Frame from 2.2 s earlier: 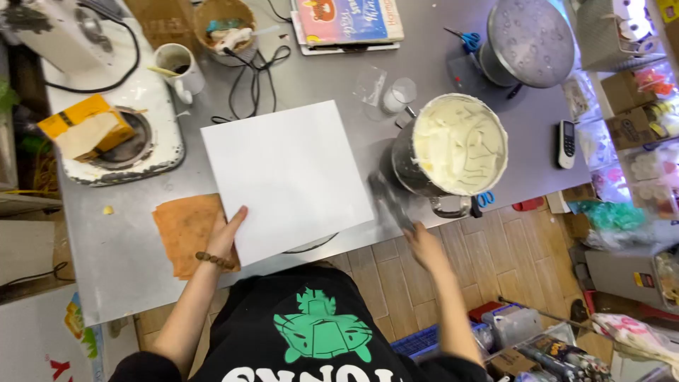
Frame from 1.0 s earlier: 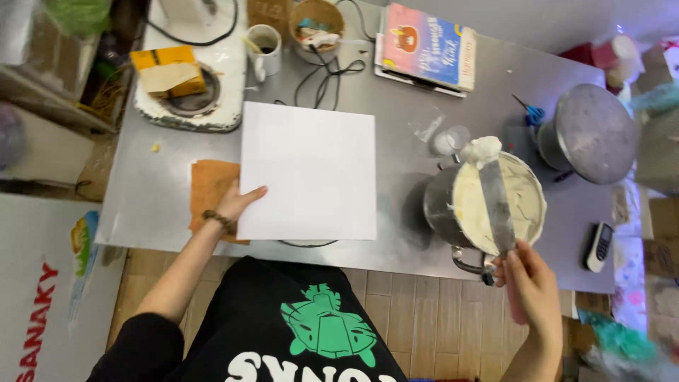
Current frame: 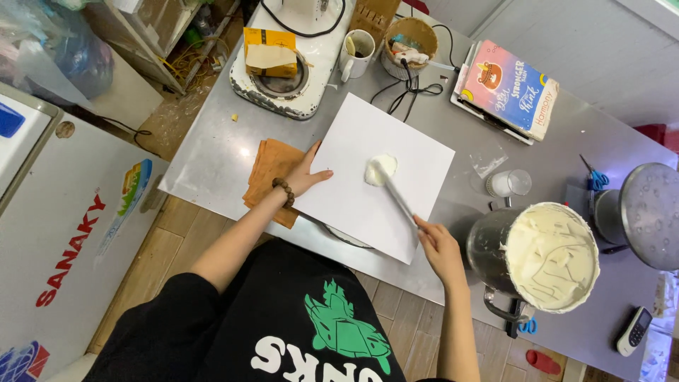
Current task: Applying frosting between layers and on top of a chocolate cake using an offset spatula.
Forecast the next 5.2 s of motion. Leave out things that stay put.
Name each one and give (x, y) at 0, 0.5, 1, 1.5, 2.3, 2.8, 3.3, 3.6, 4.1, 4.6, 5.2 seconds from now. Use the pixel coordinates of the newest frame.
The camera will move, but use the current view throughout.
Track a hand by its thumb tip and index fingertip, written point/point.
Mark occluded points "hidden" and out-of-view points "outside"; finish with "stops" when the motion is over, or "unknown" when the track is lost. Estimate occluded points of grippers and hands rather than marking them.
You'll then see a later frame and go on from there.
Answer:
white square cake board: (375, 176) (372, 173) (371, 171) (371, 170) (369, 171) (387, 190) stops
pink-handled frosting spatula: (402, 203) (402, 195) (402, 190) (415, 191) (542, 265) (387, 242) (251, 222) (177, 211) (113, 231) (177, 242) (383, 264)
round chocolate cake layer: hidden hidden hidden hidden hidden outside outside outside outside outside (237, 160)
left hand: (333, 173)/(320, 139) (331, 172)/(317, 139) (330, 172)/(314, 140) (330, 173)/(313, 141) (327, 168)/(315, 137) (271, 185)/(267, 179) (85, 223)/(100, 225) outside outside outside (216, 157)/(199, 127)
right hand: (423, 234)/(421, 216) (424, 229)/(419, 213) (418, 219)/(418, 204) (438, 227)/(438, 213) (506, 300)/(523, 292) unknown

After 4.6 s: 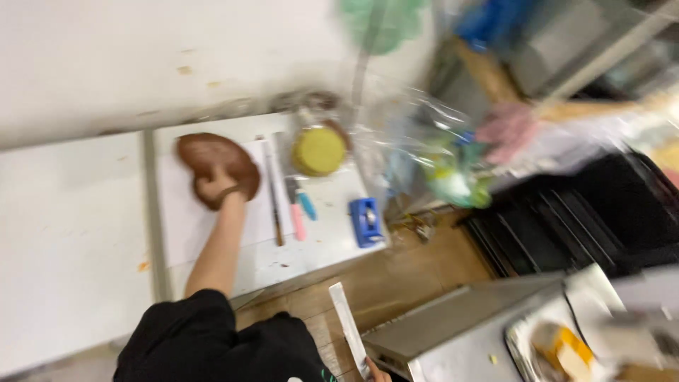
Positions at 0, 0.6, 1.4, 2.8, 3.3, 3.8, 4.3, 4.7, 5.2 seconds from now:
pink-handled frosting spatula: (350, 333) outside outside outside outside outside outside outside outside
round chocolate cake layer: (215, 159) outside outside outside stops
left hand: (217, 162)/(206, 169) outside/(546, 375) outside outside outside outside outside outside outside
right hand: (378, 366)/(379, 349) outside outside outside outside outside outside outside outside

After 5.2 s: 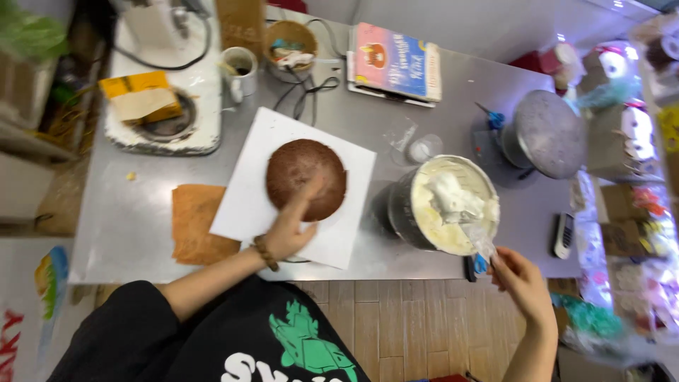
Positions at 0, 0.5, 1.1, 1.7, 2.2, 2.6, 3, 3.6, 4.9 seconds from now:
pink-handled frosting spatula: (477, 236) (332, 203) (364, 205) (538, 210) (491, 243) (476, 239) (361, 204) (307, 214) (328, 201)
left hand: (317, 221)/(321, 176) (249, 205)/(241, 191) (247, 209)/(248, 198) (244, 206)/(246, 198) (248, 210)/(245, 202) stops
right hand: (494, 259)/(487, 250) (340, 243)/(337, 224) (381, 241)/(381, 223) (562, 204)/(560, 215) (494, 240)/(498, 240) (493, 255)/(489, 262) (376, 250)/(372, 223) (338, 245)/(329, 229) (341, 241)/(339, 225)

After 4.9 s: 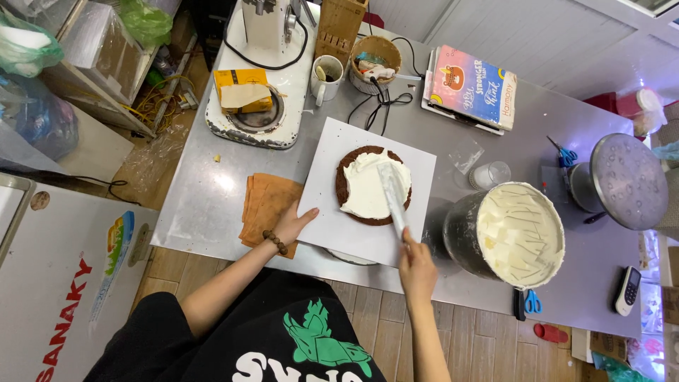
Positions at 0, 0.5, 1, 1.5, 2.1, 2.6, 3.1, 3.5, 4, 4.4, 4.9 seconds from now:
pink-handled frosting spatula: (396, 209) (378, 223) (569, 257) (532, 246) (406, 204) (372, 224) (418, 211) (393, 215) (398, 211) (397, 213) (401, 197)
left hand: (317, 209)/(312, 201) (317, 209)/(313, 200) (314, 205)/(312, 198) (319, 206)/(314, 201) (316, 206)/(314, 199) (315, 214)/(311, 203) (312, 203)/(308, 193) (312, 190)/(309, 181) (313, 203)/(312, 195) stops
right hand: (403, 249)/(404, 233) (394, 259)/(396, 243) (580, 266)/(579, 268) (540, 248)/(537, 253) (414, 246)/(414, 225) (396, 254)/(392, 235) (424, 248)/(425, 231) (412, 248)/(408, 233) (402, 253)/(400, 235) (398, 250)/(401, 236) (410, 233)/(412, 218)

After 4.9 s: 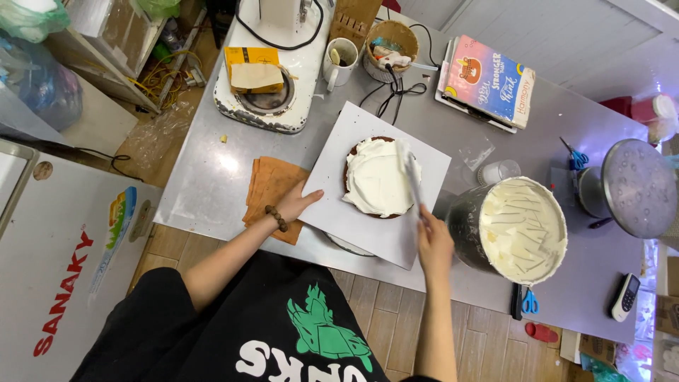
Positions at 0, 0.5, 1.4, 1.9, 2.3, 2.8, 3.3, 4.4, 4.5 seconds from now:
white square cake board: (376, 184) (372, 180) (368, 186) (368, 191) (372, 193) (371, 189) (366, 188) (359, 195) (359, 195)
pink-handled frosting spatula: (415, 188) (383, 185) (410, 234) (387, 225) (397, 232) (524, 242) (486, 305) (396, 324) (393, 335)
round chocolate cake layer: (382, 177) (379, 174) (371, 174) (367, 191) (377, 198) (381, 194) (379, 194) (371, 197) (371, 197)
orange cloth: (274, 195) (274, 195) (274, 195) (274, 195) (274, 195) (274, 195) (274, 195) (250, 195) (226, 190)
left hand: (322, 193)/(321, 182) (323, 201)/(320, 191) (320, 236)/(322, 223) (263, 157)/(291, 169) (311, 207)/(310, 193) (326, 219)/(329, 222) (321, 210)/(328, 212) (260, 215)/(262, 183) (240, 213)/(239, 177)
right hand: (421, 225)/(424, 210) (396, 224)/(395, 205) (411, 275)/(414, 257) (391, 266)/(395, 248) (396, 276)/(402, 260) (484, 273)/(506, 262) (452, 337)/(475, 327) (366, 344)/(393, 336) (361, 354)/(388, 346)

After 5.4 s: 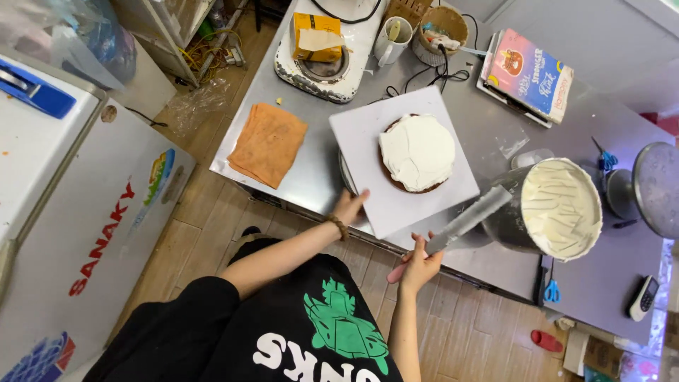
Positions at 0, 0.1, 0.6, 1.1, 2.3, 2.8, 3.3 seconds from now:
white square cake board: (404, 160) (404, 160) (400, 155) hidden (385, 158) (397, 155) (398, 153)
pink-handled frosting spatula: (459, 225) (459, 220) (466, 213) hidden (606, 290) (579, 271) (438, 172)
round chocolate cake layer: (416, 153) (415, 150) (408, 147) hidden (397, 155) stops
left hand: (368, 189)/(355, 183) (353, 174)/(336, 172) (350, 191)/(329, 170) (204, 164)/(214, 162) (324, 160)/(322, 153) (344, 164)/(335, 156) (354, 183)/(336, 158)
right hand: (425, 238)/(432, 234) (422, 234)/(430, 230) (440, 230)/(443, 226) unknown

